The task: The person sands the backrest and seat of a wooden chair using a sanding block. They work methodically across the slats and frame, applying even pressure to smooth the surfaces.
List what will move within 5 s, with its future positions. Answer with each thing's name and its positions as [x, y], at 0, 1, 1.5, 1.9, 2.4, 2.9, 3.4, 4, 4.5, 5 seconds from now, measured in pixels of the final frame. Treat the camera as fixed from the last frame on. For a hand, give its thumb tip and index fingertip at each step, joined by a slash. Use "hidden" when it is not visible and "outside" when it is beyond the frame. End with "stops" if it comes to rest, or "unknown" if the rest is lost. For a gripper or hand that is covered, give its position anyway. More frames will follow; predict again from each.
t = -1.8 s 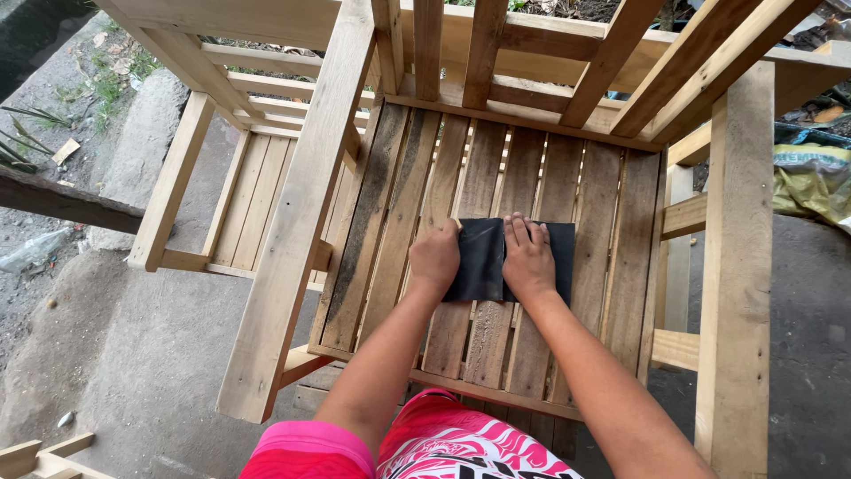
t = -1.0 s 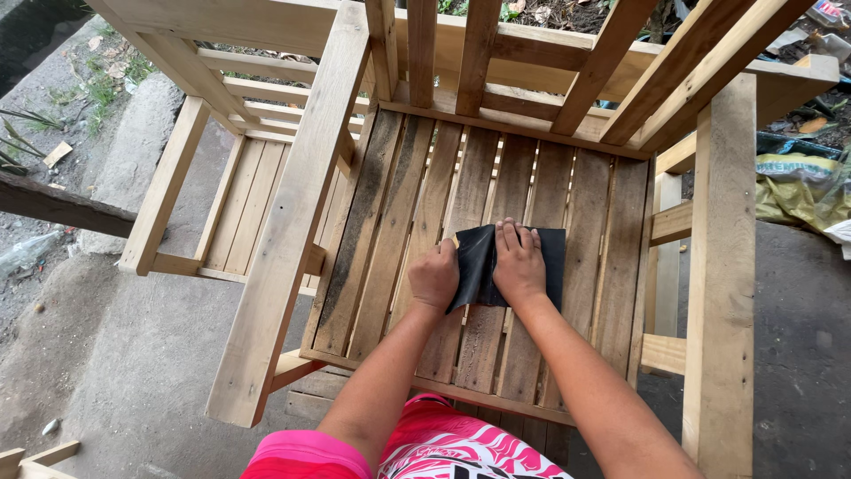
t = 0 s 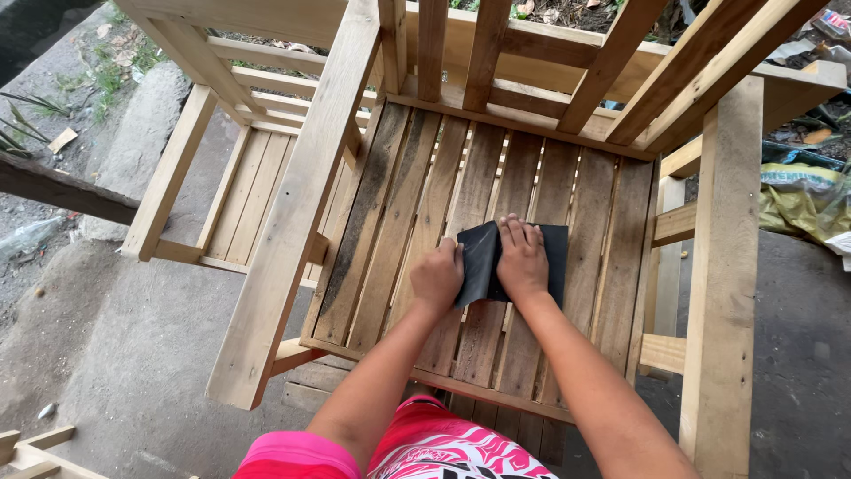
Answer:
black sandpaper piece with tan backing: [476, 265] [466, 256] [468, 263] [467, 264] [468, 244] [465, 247] [463, 245] [452, 248] [464, 237] [457, 248]
left hand: [458, 245]/[450, 250] [451, 225]/[441, 232] [450, 245]/[444, 252] [451, 254]/[441, 262] [452, 209]/[440, 216] [445, 235]/[438, 240] [443, 226]/[431, 232] [430, 234]/[416, 241] [445, 214]/[434, 221] [434, 234]/[425, 241]
right hand: [506, 241]/[502, 213] [495, 246]/[495, 226] [493, 245]/[493, 225] [493, 246]/[492, 224] [493, 240]/[495, 210] [497, 240]/[496, 212] [496, 239]/[498, 210] [494, 237]/[497, 208] [488, 262]/[495, 231] [491, 261]/[497, 229]

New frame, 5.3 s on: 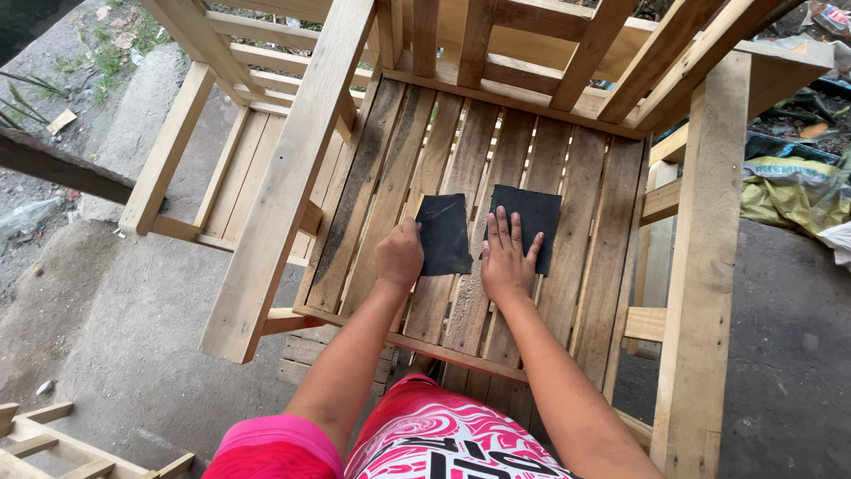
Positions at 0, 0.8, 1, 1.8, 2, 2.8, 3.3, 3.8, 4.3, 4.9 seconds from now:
black sandpaper piece with tan backing: [443, 234] [445, 214] [419, 189] [394, 140] [393, 157] [394, 145] [394, 147] [394, 142] [398, 125] [398, 115]
black sandpaper piece: [523, 230] [579, 240] stops
left hand: [420, 218]/[413, 226] [429, 200]/[442, 204] [411, 195]/[410, 180] [396, 142]/[402, 115] [392, 159]/[397, 131] [404, 150]/[400, 114] [403, 143]/[398, 113] [402, 144]/[399, 111] [402, 131]/[402, 98] [402, 125]/[402, 98]
right hand: [484, 238]/[491, 207] [466, 217]/[461, 213] [456, 203]/[460, 192] [417, 172]/[425, 138] [418, 165]/[429, 130] [413, 167]/[425, 132] stops

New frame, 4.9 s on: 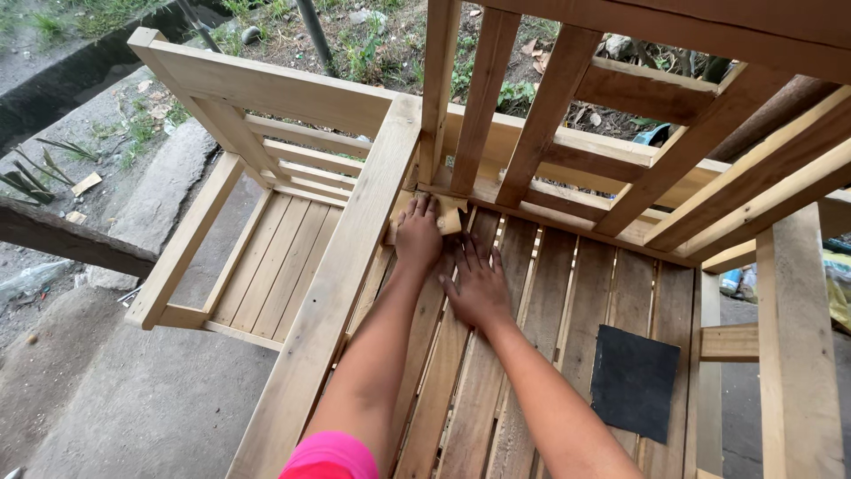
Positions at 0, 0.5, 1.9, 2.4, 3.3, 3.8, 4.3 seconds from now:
left hand: [431, 227]/[431, 200] [433, 232]/[438, 207] [423, 221]/[421, 191] [418, 228]/[416, 202] [421, 226]/[416, 200] [418, 215]/[419, 189] [417, 227]/[424, 204]

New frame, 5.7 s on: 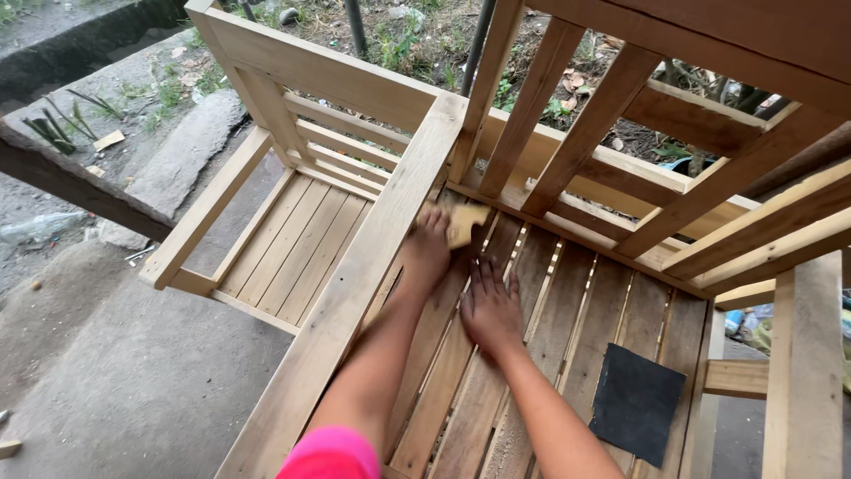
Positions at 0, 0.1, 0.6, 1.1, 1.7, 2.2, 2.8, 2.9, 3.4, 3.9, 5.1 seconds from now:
black sandpaper piece with tan backing: [449, 225] [453, 212] [457, 215] [454, 228] [446, 253] [441, 262] [405, 339] [401, 347] [418, 304] [418, 345] [429, 317]
left hand: [442, 227]/[449, 203] [444, 217]/[449, 192] [450, 227]/[455, 201] [450, 228]/[453, 205] [460, 263]/[448, 234] [450, 271]/[444, 238] [392, 353]/[405, 315] [387, 362]/[400, 325] [403, 309]/[421, 281] [405, 354]/[421, 322] [413, 326]/[428, 295]
right hand: [462, 291]/[475, 259] [462, 291]/[475, 258] [461, 293]/[474, 258] [461, 293]/[474, 261] [462, 296]/[475, 264] [460, 290]/[475, 258] [462, 331]/[476, 293] [460, 340]/[475, 301] [452, 370]/[471, 331] [460, 366]/[481, 327] [449, 368]/[481, 326]

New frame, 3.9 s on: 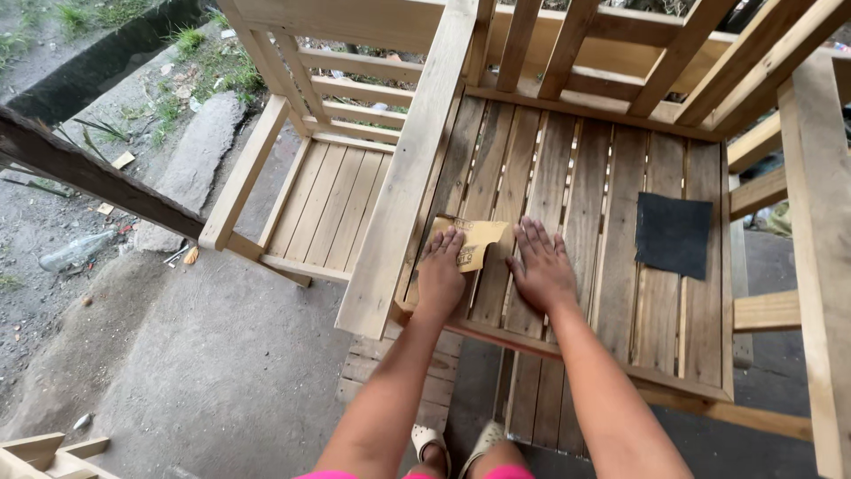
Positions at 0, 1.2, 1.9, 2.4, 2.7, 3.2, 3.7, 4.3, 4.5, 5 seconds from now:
black sandpaper piece with tan backing: [464, 243] [468, 221] [489, 142] [467, 176] [473, 164] [474, 191] [480, 195] [488, 156] [484, 166] [492, 173]
left hand: [453, 254]/[462, 224] [455, 231]/[463, 203] [444, 204]/[431, 197] [450, 208]/[434, 193] [468, 235]/[446, 207] [463, 247]/[451, 224] [461, 235]/[455, 216] [455, 220]/[456, 213] [456, 222]/[457, 213] [462, 203]/[461, 184]
right hand: [504, 254]/[517, 218] [494, 264]/[516, 222] [495, 155]/[473, 138] [456, 195]/[435, 181] [466, 176]/[431, 156] [462, 201]/[443, 187] [461, 202]/[445, 180] [477, 161]/[456, 132] [464, 169]/[455, 147] [471, 176]/[458, 151]

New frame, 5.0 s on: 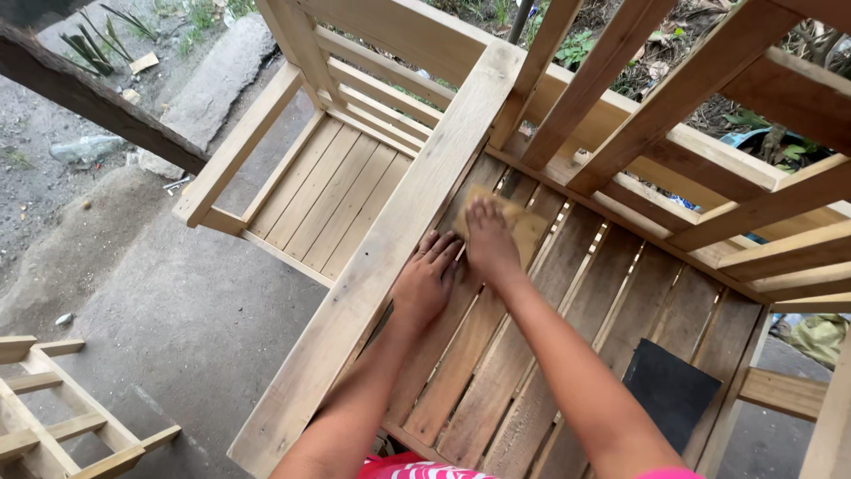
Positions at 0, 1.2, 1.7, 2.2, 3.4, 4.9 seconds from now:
black sandpaper piece with tan backing: [501, 229] [491, 217] [487, 214] [488, 222] [519, 217] [481, 277]
left hand: [454, 262]/[460, 240] [454, 267]/[459, 245] [452, 265]/[457, 249] [421, 318]/[424, 293] [423, 315]/[426, 297] [430, 300]/[430, 282]
right hand: [477, 227]/[473, 193] [461, 210]/[453, 180] [457, 214]/[449, 185] [451, 225]/[448, 203] [506, 220]/[494, 184] [450, 266]/[445, 235]

